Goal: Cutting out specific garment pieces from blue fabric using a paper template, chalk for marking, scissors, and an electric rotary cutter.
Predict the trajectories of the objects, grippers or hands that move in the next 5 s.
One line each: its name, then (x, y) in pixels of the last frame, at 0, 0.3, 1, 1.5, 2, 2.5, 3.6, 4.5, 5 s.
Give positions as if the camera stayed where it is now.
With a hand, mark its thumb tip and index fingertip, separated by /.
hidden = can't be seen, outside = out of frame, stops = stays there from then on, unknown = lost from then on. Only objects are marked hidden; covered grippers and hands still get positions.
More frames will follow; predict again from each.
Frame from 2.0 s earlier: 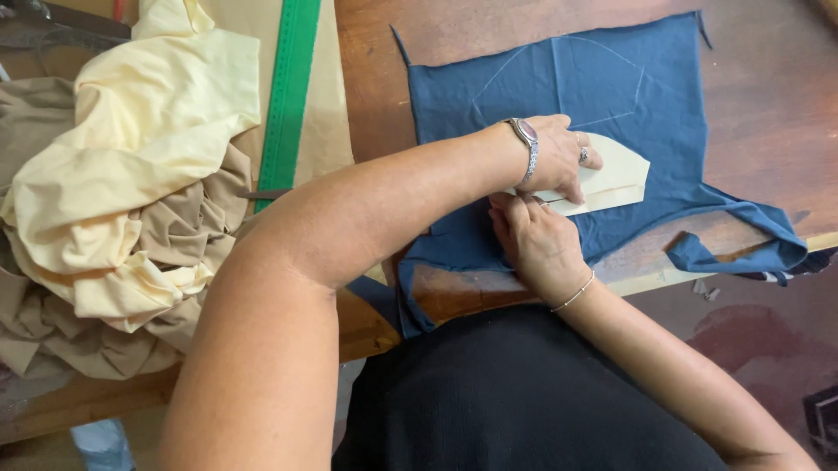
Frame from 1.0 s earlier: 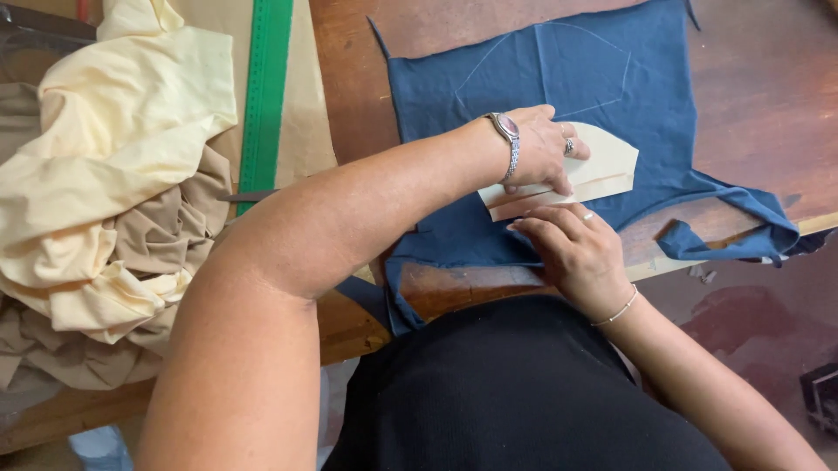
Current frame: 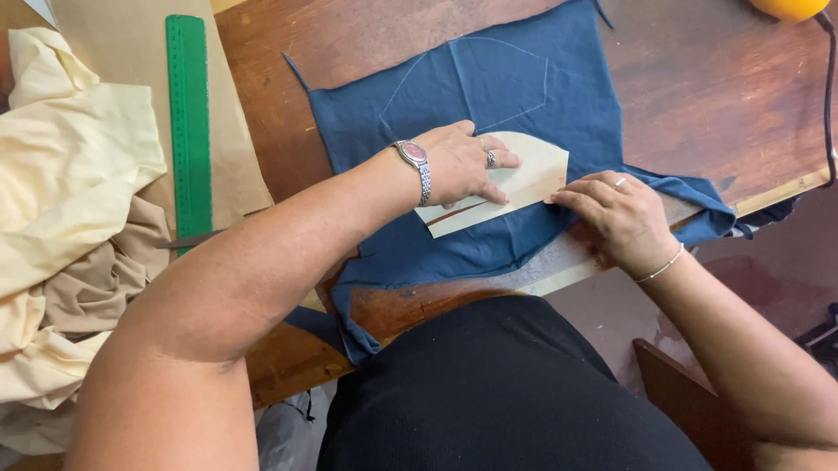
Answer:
beige paper sleeve template: (513, 177) (514, 173) (489, 172) (357, 81) (129, 77) (142, 122) stops
pink tailor's chalk: (549, 201) (615, 178) (676, 142) (674, 134) (676, 114) (683, 101) stops
yellow electric rotary cutter: (790, 8) (790, 8) (790, 8) (790, 8) (790, 8) (790, 8) (790, 8) outside outside
chalk-marked blue fabric panel: (471, 131) (471, 131) (471, 131) (471, 131) (471, 131) (481, 144) (479, 147) (472, 149) (472, 149)
left hand: (447, 200)/(503, 204) (470, 195)/(502, 208) (467, 208)/(485, 196) (290, 149)/(301, 140) (120, 155)/(125, 161) (414, 262)/(411, 260) (417, 291)/(425, 280) (422, 296)/(412, 275) (417, 292)/(408, 276)
right hand: (569, 198)/(556, 195) (624, 176)/(627, 175) (674, 149)/(681, 134) (678, 137)/(680, 123) (677, 112)/(680, 104) (577, 190)/(569, 177) (565, 239)/(563, 222) outside outside

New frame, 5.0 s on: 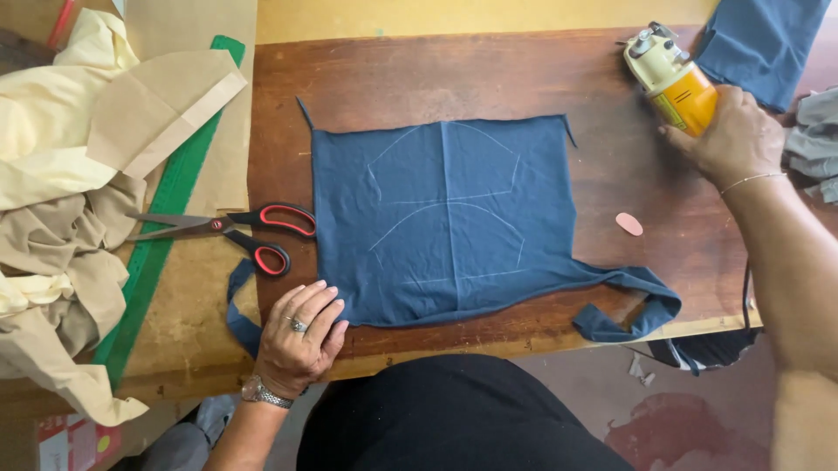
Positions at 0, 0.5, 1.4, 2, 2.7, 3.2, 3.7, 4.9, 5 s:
yellow electric rotary cutter: (677, 89) (623, 193) (511, 409) (522, 372) (535, 336) (545, 303) (553, 250) (713, 311) (747, 314)
long blue fabric offcut strip: hidden hidden hidden hidden hidden hidden hidden (557, 193) (576, 193)
left hand: (343, 319)/(340, 302) (347, 322)/(348, 303) (447, 282)/(459, 292) (451, 281)/(459, 289) (451, 283)/(456, 291) (451, 284)/(455, 291) (446, 281)/(449, 290) (605, 298)/(598, 227) (634, 285)/(626, 214)

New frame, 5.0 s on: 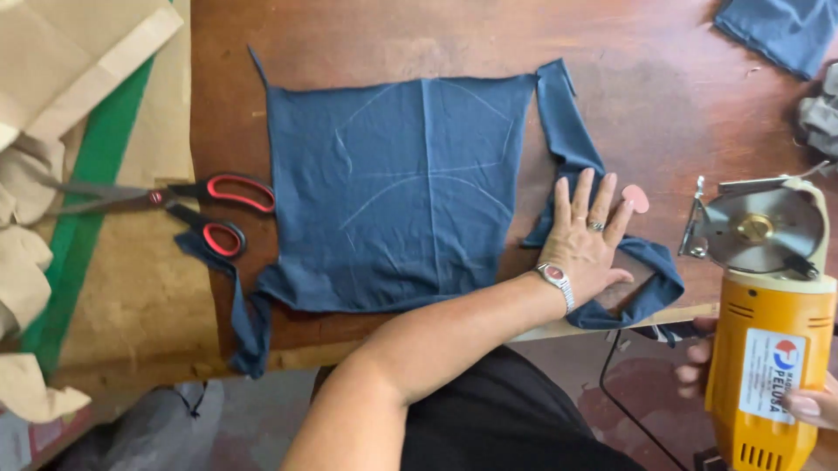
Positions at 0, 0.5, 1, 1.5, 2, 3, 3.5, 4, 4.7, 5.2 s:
yellow electric rotary cutter: (766, 327) (728, 310) (634, 289) (615, 262) (602, 237) (569, 192) (557, 182) (547, 175) (528, 166) (501, 162)
chalk-marked blue fabric panel: (399, 190) (399, 190) (398, 195) (398, 193) (396, 192) (386, 193) (394, 189) (387, 186) (383, 184) (382, 182)
long blue fabric offcut strip: (579, 177) (599, 219) stops
left hand: (634, 279)/(631, 202) (536, 280)/(546, 244) (477, 259)/(487, 250) (474, 256)/(488, 258) (477, 258)/(489, 259) (482, 254)/(472, 245) (483, 259)/(454, 220) (477, 262)/(461, 230) (471, 268)/(462, 237) (443, 261)/(460, 239)
right hand: (781, 391)/(702, 321) (740, 368)/(698, 330) (651, 341)/(651, 307) (624, 309)/(633, 277) (611, 287)/(623, 256) (584, 238)/(595, 202) (585, 226)/(590, 191) (576, 219)/(581, 181) (563, 205)/(567, 164) (545, 198)/(535, 158)

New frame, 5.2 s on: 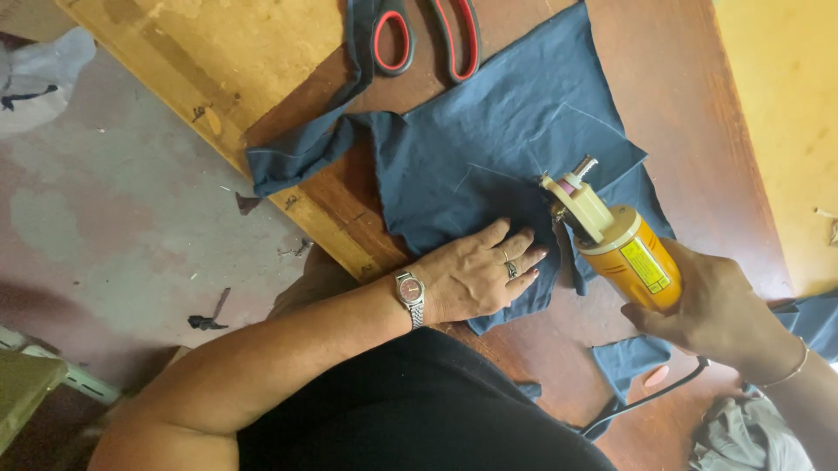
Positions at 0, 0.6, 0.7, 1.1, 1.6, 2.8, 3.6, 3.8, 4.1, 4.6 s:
yellow electric rotary cutter: (625, 254) (613, 233) (611, 228) (587, 212) (529, 172) (590, 412) (602, 394) (598, 397) (588, 394) (591, 381)
chalk-marked blue fabric panel: (517, 154) (513, 144) (514, 142) (519, 122) (584, 143) stops
blue fabric sleeve piece: hidden hidden hidden hidden (454, 223) (517, 263) (503, 264) stops
left hand: (507, 268)/(536, 268) (506, 276)/(529, 271) (504, 278)/(529, 272) (499, 280)/(524, 275) (503, 301)/(537, 285) (507, 337)/(502, 332) (506, 335)/(497, 337) (506, 320)/(491, 344) (512, 314)/(493, 332) (491, 326)/(487, 343)
right hand: (629, 312)/(648, 278) (621, 294)/(637, 254) (619, 291)/(636, 251) (596, 278)/(610, 232) (535, 244)/(546, 201) (585, 461)/(592, 434) (595, 440)/(610, 411) (595, 444)/(612, 421) (588, 443)/(605, 434) (586, 428)/(602, 403)

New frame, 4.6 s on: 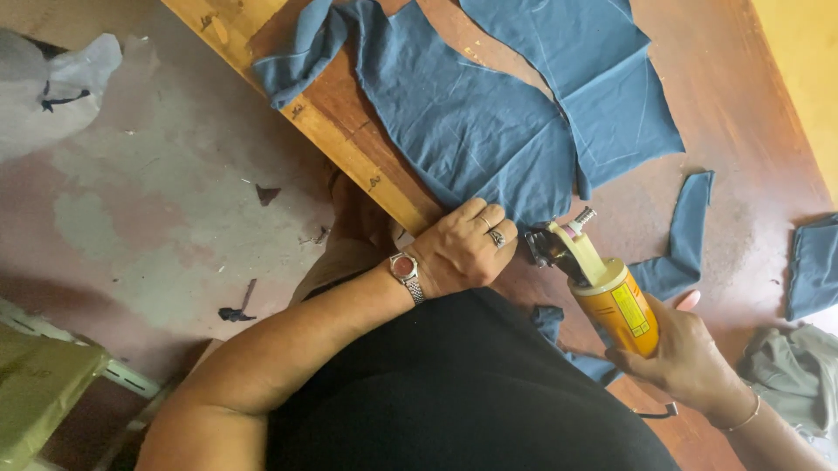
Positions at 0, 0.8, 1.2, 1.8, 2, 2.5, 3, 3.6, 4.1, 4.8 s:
yellow electric rotary cutter: (611, 304) (601, 271) (590, 255) (568, 220) (561, 208) (536, 171) (543, 216) (444, 260) (408, 249) (421, 219)
blue fabric sleeve piece: (500, 141) (489, 136) (487, 132) (482, 115) (483, 105) (504, 111) stops
blue fabric scrap with a tail: hidden hidden hidden hidden hidden (407, 101) (359, 75) (365, 56) (364, 66) (368, 65)
left hand: (496, 221)/(495, 246) (491, 236)/(487, 253) (493, 236)/(490, 248) (493, 243)/(497, 246) (495, 248)/(505, 245) (499, 247)/(507, 247) (362, 133)/(359, 111) (361, 145)/(388, 80) (360, 140)/(381, 90) (358, 140)/(383, 91)
right hand: (610, 349)/(625, 326) (597, 320)/(610, 294) (585, 304)/(596, 264) (560, 271)/(571, 228) (551, 260)/(563, 217) (533, 218)/(550, 191) (545, 267)/(550, 232) (407, 298)/(427, 280) (358, 266)/(397, 267) (371, 231)/(404, 240)

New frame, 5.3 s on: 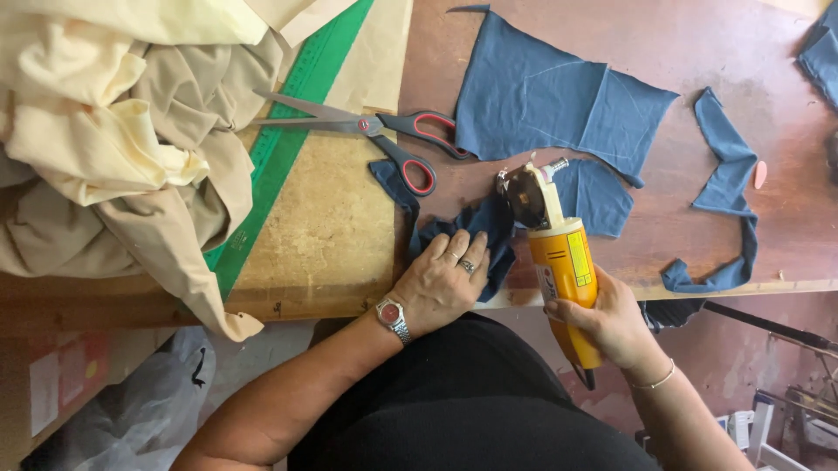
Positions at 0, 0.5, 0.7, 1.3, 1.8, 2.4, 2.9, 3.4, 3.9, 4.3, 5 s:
yellow electric rotary cutter: (560, 263) (638, 338) (717, 338) (758, 299) (754, 267) (772, 261) (739, 268) (646, 280) (598, 299) (585, 288) (583, 257)
chalk-marked blue fabric panel: (560, 101) (560, 101) (560, 101) (560, 101) (560, 101) (560, 101) (564, 104) (565, 137) (556, 143) stops
blue fabric sleeve piece: (585, 196) (585, 196) (594, 198) (655, 169) (728, 148) outside (668, 4) stops
blue fabric scrap with a tail: (458, 233) (362, 230) stops
left hand: (485, 277)/(486, 250) (510, 253)/(519, 233) (576, 251)/(604, 214) (613, 162)/(618, 167) (683, 136)/(691, 141) outside (534, 139)/(534, 115) (535, 215)/(527, 217) (513, 218)/(517, 218) (507, 216)/(509, 221) (501, 214)/(500, 223)
right hand: (545, 308)/(556, 284) (641, 383)/(626, 351) (713, 381)/(687, 347) (762, 337)/(733, 314) (756, 307)/(737, 287) (778, 302)/(753, 278) (744, 312)/(721, 291) (657, 320)/(643, 303) (597, 340)/(595, 313) (578, 324)/(581, 304) (578, 295)/(579, 271)

